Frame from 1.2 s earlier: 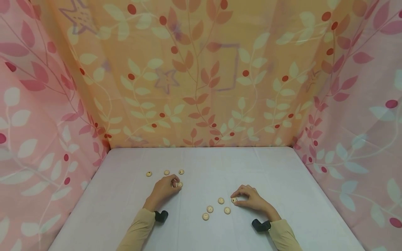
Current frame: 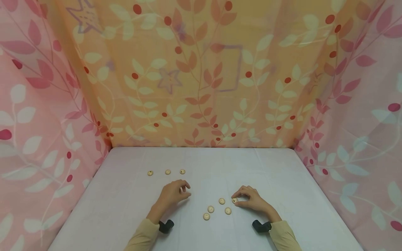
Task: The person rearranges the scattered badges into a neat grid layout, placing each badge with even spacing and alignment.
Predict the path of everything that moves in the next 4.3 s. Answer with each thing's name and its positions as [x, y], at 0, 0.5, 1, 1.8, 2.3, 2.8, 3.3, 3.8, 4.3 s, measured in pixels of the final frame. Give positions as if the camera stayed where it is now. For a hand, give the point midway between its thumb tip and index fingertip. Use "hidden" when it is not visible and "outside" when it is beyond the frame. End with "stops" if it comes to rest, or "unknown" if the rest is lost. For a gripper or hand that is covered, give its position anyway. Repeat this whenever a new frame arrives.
left hand: [188, 193] [193, 200] [197, 209] [202, 218] stops

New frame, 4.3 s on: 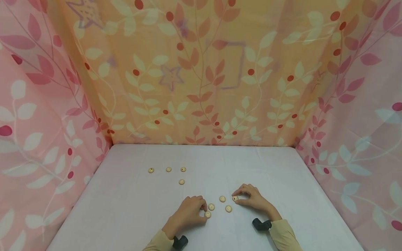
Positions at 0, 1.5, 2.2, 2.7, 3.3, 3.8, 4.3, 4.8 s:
round cream badge: [207, 215] [194, 208] [186, 206] [179, 202] [173, 193] [168, 188] [166, 183] [166, 182]
left hand: [205, 217] [192, 211] [184, 208] [177, 203] [170, 195] [166, 189] [164, 185] [164, 184]

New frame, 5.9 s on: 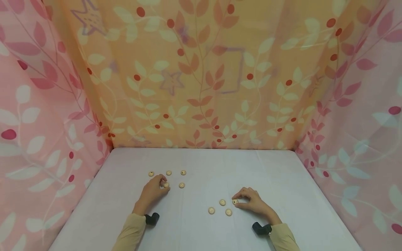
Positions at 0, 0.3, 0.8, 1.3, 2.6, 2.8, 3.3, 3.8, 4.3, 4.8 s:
round cream badge: [212, 211] [212, 211] [212, 211] [212, 211] [212, 211] [212, 211] [212, 212] [205, 210] [196, 208] [189, 205]
left hand: [166, 186] [169, 187] [178, 189] [189, 195] [211, 215] [211, 214] [211, 214] [205, 212] [195, 209] [188, 207]

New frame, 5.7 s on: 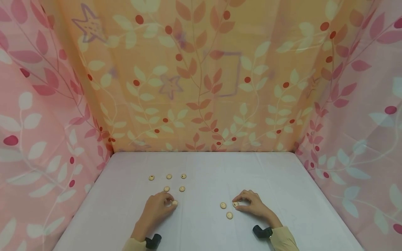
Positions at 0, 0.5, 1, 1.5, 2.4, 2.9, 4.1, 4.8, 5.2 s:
round cream badge: [175, 204] [168, 201] [161, 197] [155, 193] [150, 189] stops
left hand: [173, 205] [166, 202] [159, 198] [154, 194] [147, 190] [146, 191] [147, 190] [156, 190] [166, 193]

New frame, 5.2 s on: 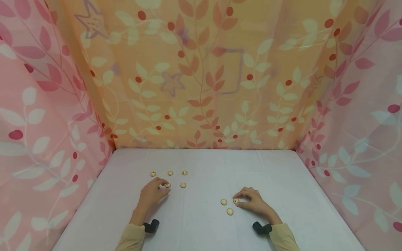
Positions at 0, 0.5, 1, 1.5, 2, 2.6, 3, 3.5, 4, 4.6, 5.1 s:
round cream badge: [224, 202] [224, 202] [224, 202] [224, 202] [224, 202] [224, 202] [224, 202] [223, 202] [220, 203] [210, 202] [201, 201]
left hand: [167, 189] [179, 192] [192, 194] [202, 196] [212, 201] [219, 203] [223, 203] [223, 204] [219, 204] [209, 204] [199, 203]

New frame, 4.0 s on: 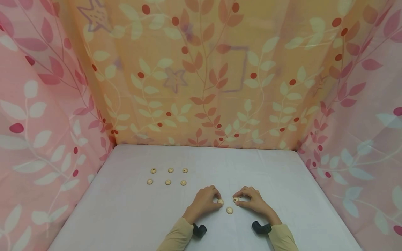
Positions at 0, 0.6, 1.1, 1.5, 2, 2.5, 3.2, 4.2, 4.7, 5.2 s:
round cream badge: [220, 202] [210, 200] [201, 199] [193, 199] [186, 198] [182, 197] stops
left hand: [220, 203] [209, 202] [200, 201] [193, 200] [185, 200] [182, 199] [186, 198] [214, 204] [226, 209] [231, 212]

